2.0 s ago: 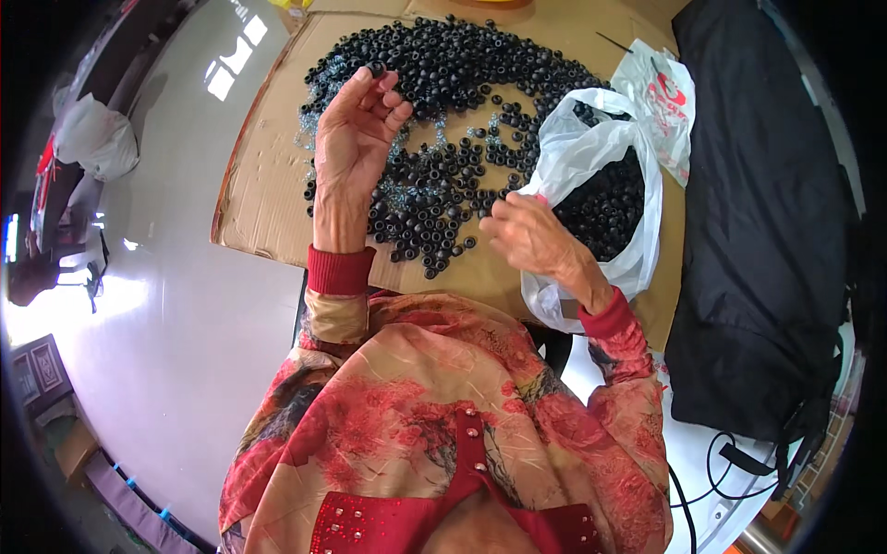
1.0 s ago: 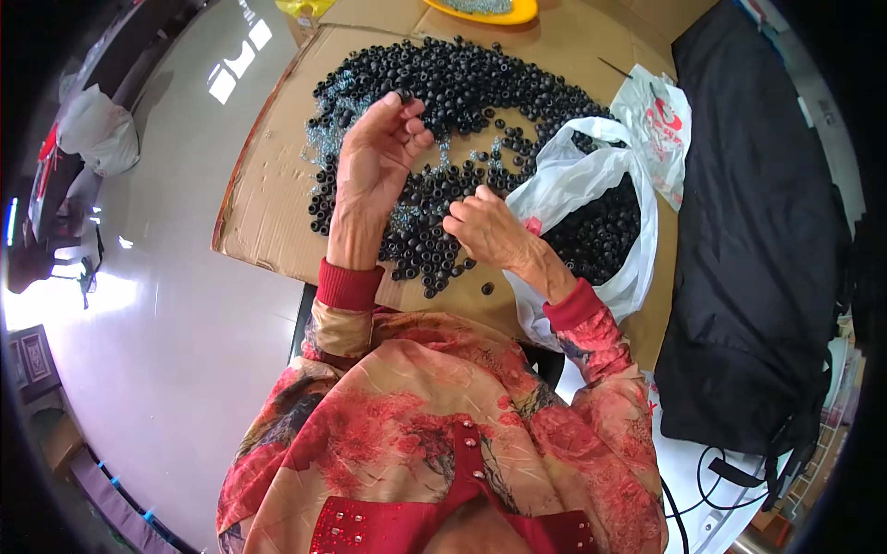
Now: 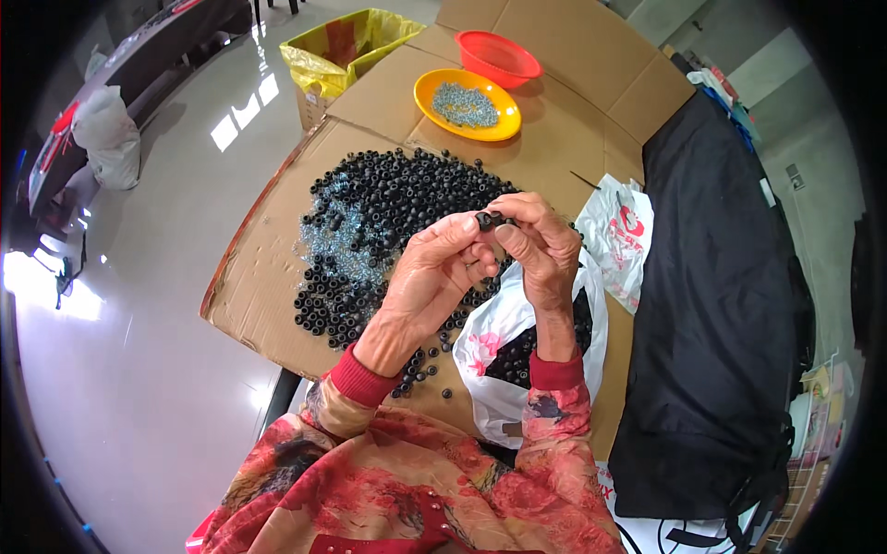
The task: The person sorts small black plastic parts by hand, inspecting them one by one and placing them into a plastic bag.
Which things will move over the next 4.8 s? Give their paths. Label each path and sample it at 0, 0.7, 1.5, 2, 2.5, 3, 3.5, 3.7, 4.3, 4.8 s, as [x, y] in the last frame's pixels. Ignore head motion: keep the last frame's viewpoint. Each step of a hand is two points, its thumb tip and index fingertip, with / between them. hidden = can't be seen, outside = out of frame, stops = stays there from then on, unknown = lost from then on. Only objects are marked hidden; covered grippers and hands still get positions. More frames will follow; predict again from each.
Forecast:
small black plastic cap: [484, 220] [503, 220] [491, 229] [495, 236] [499, 236] [506, 243] [529, 253] [533, 258] [539, 261] [552, 266]
small black plastic insert: [498, 217] [514, 218] [502, 227] [504, 231] [508, 231] [514, 237] [537, 247] [543, 253] [548, 257] hidden
left hand: [466, 220]/[484, 223] [486, 221]/[502, 220] [477, 228]/[491, 228] [481, 237]/[493, 237] [488, 238]/[498, 233] [494, 243]/[505, 241] [515, 252]/[526, 253] [520, 256]/[531, 257] [529, 259]/[539, 258] [541, 266]/[551, 261]
right hand: [500, 233]/[497, 213] [518, 227]/[515, 212] [509, 230]/[495, 218] [507, 238]/[497, 224] [514, 235]/[508, 227] [521, 243]/[516, 234] [543, 250]/[536, 241] [547, 257]/[543, 248] [553, 262]/[548, 254] [559, 268]/[560, 257]

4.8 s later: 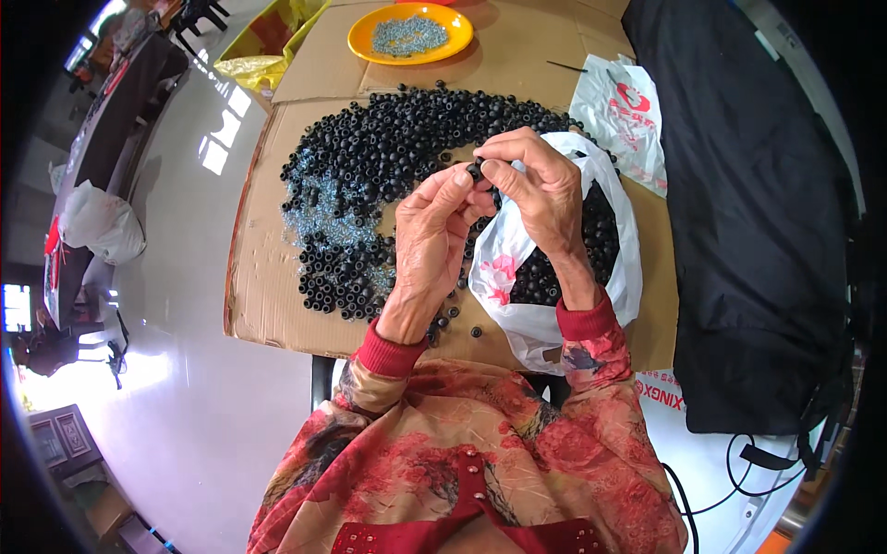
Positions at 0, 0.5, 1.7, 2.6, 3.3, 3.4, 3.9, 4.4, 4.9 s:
small black plastic cap: hidden hidden hidden [419, 197] [415, 203] [415, 203] [424, 193] [430, 197] [394, 181]
left hand: [459, 178]/[476, 166] [470, 184]/[486, 179] [372, 185]/[388, 176] [406, 200]/[420, 201] [403, 206]/[417, 190] [404, 205]/[418, 192] [411, 199]/[430, 194] [410, 193]/[425, 198] [381, 180]/[392, 185]
right hand: [485, 171]/[482, 157] [496, 190]/[500, 165] [492, 230]/[493, 223] [426, 205]/[425, 193] [425, 210]/[409, 187] [425, 211]/[408, 190] [436, 200]/[430, 185] [439, 204]/[442, 188] [474, 200]/[486, 193]

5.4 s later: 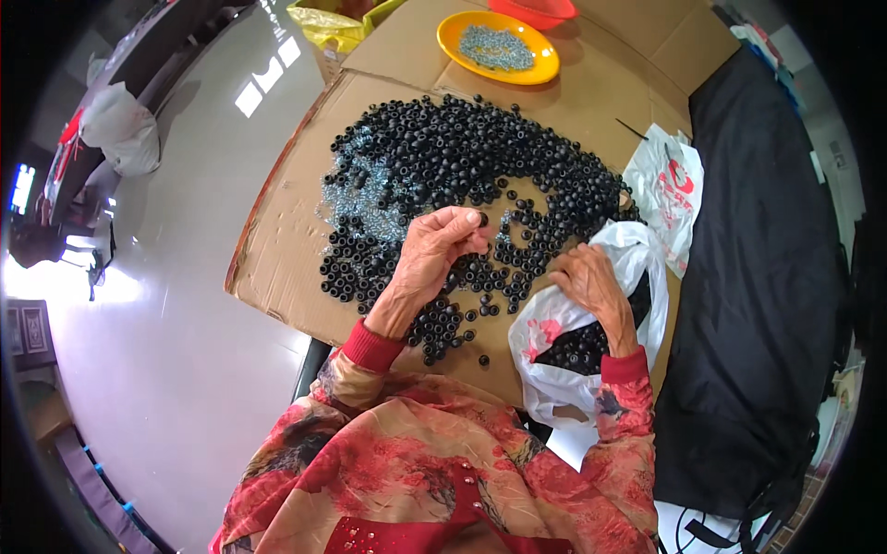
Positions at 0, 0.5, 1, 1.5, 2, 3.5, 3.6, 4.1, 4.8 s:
left hand: [470, 213]/[478, 222] [480, 181]/[475, 186] [516, 115]/[509, 111] [518, 136]/[514, 131] [527, 148]/[523, 142] [554, 139]/[547, 139] [557, 132]/[549, 137] [558, 125]/[555, 130] [577, 167]/[576, 174]
right hand: [555, 275]/[561, 273] [518, 176]/[518, 153] [527, 123]/[527, 103] [581, 160]/[579, 151] [558, 101]/[554, 94] [569, 108]/[567, 106] [563, 109]/[564, 109] [538, 110]/[543, 116] [550, 153]/[545, 170]

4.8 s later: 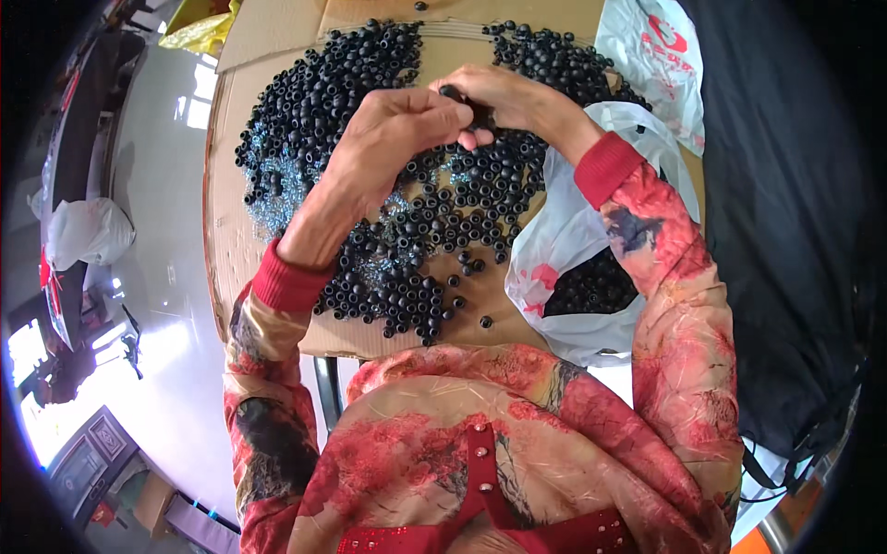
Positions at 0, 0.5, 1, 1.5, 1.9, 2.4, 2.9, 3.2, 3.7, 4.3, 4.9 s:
handful of black plastic parts: [468, 111] [475, 226] hidden hidden hidden hidden hidden hidden hidden hidden hidden
left hand: [468, 108]/[474, 119] [447, 304]/[452, 298] [410, 232]/[406, 217] [490, 165]/[480, 154] [433, 187]/[425, 177] [355, 192]/[353, 186] [361, 185]/[358, 181] [376, 151]/[374, 150] [415, 257]/[407, 246] [455, 356]/[447, 340] [393, 385]/[386, 370]
right hand: [431, 85]/[435, 115] [443, 200]/[453, 228] [430, 115]/[431, 114] [416, 64]/[432, 57] [363, 77]/[380, 67] [397, 167]/[407, 161] [402, 115]/[408, 112] [404, 169]/[411, 168] [500, 272]/[508, 269] [485, 313]/[494, 303] [436, 250]/[416, 219]

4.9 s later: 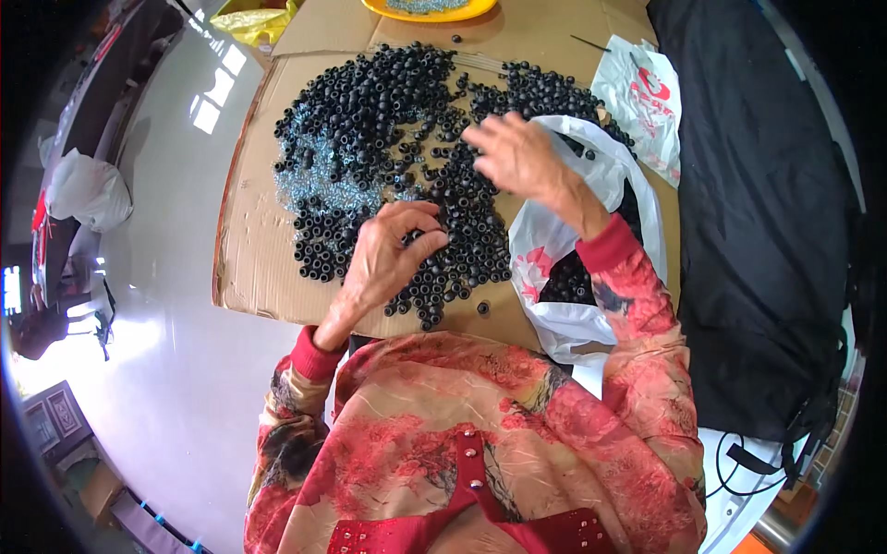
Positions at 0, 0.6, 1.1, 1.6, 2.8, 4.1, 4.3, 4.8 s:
left hand: [445, 246]/[439, 235] [467, 294]/[465, 280] [490, 285]/[487, 272] [484, 279]/[479, 268] [443, 216]/[460, 220] [422, 237]/[434, 234] stops
right hand: [481, 167]/[471, 142] [526, 272]/[536, 256] [513, 211]/[498, 197] [522, 203]/[516, 200] [478, 234]/[471, 211] [520, 228]/[524, 227] [529, 219]/[530, 217] [519, 216]/[524, 215]

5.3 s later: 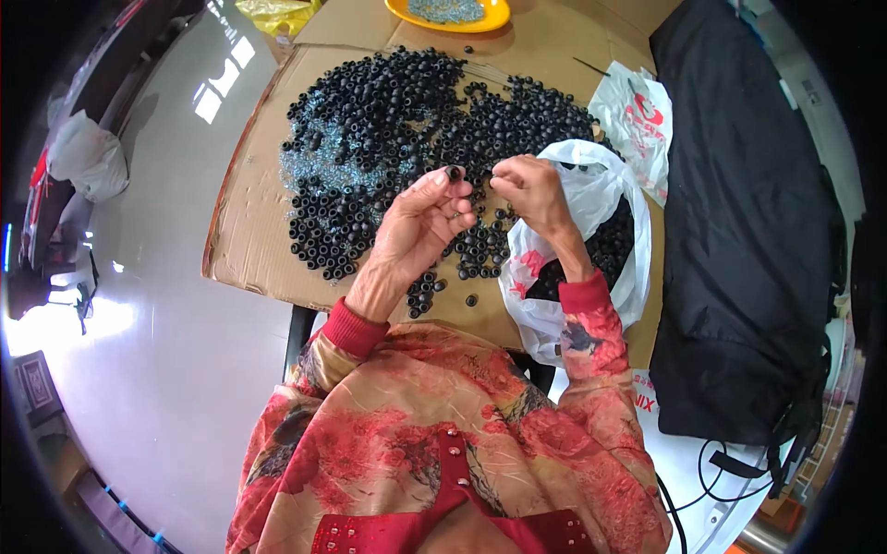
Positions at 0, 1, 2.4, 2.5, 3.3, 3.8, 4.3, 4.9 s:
small black plastic cap: [455, 173] [476, 177] [490, 159] [489, 162] [479, 164] [487, 163] [491, 162] [503, 161]
small black plastic insert: hidden hidden [510, 150] [506, 152] [490, 160] [498, 161] hidden hidden
left hand: [436, 174]/[454, 173] [462, 181]/[477, 181] [469, 162]/[494, 158] [468, 163]/[492, 157] [463, 169]/[481, 165] [471, 171]/[487, 162] [478, 168]/[490, 158] [477, 163]/[497, 162]
right hand: [501, 182]/[501, 176] [489, 186]/[488, 176] [507, 168]/[510, 146] [503, 170]/[509, 148] [489, 177]/[494, 157] [506, 168]/[505, 156] [507, 157]/[505, 149] [515, 177]/[519, 146]

